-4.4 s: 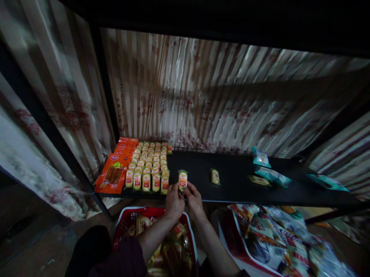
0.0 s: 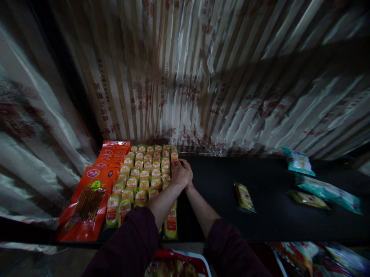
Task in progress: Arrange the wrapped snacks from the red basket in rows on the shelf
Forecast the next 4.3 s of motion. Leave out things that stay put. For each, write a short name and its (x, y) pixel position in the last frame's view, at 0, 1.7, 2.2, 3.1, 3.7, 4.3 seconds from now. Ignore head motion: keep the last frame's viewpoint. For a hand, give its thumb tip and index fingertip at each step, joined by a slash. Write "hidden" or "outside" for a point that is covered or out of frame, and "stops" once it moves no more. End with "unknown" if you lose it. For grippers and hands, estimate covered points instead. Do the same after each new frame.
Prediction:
right hand: (178, 168)/(176, 163) (195, 224)/(186, 214) outside outside outside outside

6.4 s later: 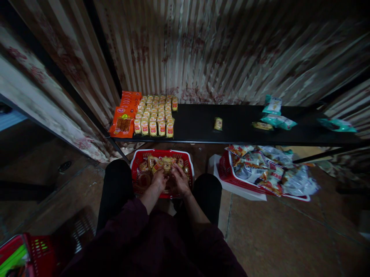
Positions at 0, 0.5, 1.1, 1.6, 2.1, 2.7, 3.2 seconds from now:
yellow wrapped snack with red label: (168, 168) (172, 164) (172, 165) (176, 163) (181, 158) (184, 146) (189, 128)
left hand: (164, 170)/(165, 168) (169, 171)/(170, 164) (169, 174)/(171, 167) (171, 171)/(173, 166) (173, 166)/(177, 162) (178, 155)/(181, 149) (184, 136)/(187, 132)

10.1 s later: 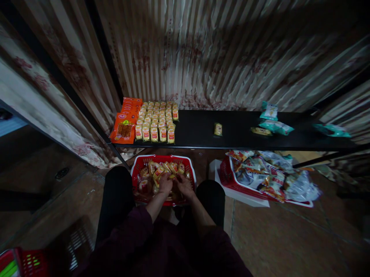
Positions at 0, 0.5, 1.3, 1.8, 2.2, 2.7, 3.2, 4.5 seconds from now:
yellow wrapped snack with red label: (172, 177) (174, 171) (172, 180) (176, 168) (172, 168) stops
left hand: (170, 180)/(172, 174) (173, 178)/(174, 173) (169, 175)/(168, 172) (171, 172)/(170, 170) (170, 172)/(166, 170) (172, 175)/(169, 170) stops
right hand: (174, 178)/(175, 175) (177, 175)/(177, 169) (174, 178)/(173, 174) (178, 171)/(169, 176) (178, 173)/(175, 171) stops

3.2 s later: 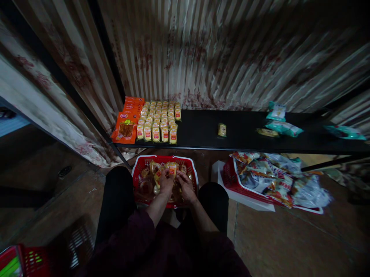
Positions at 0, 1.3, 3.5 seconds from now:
yellow wrapped snack with red label: (172, 170) (172, 171) (181, 168)
left hand: (173, 175)/(171, 170) (172, 174)/(171, 172) (175, 180)/(178, 172)

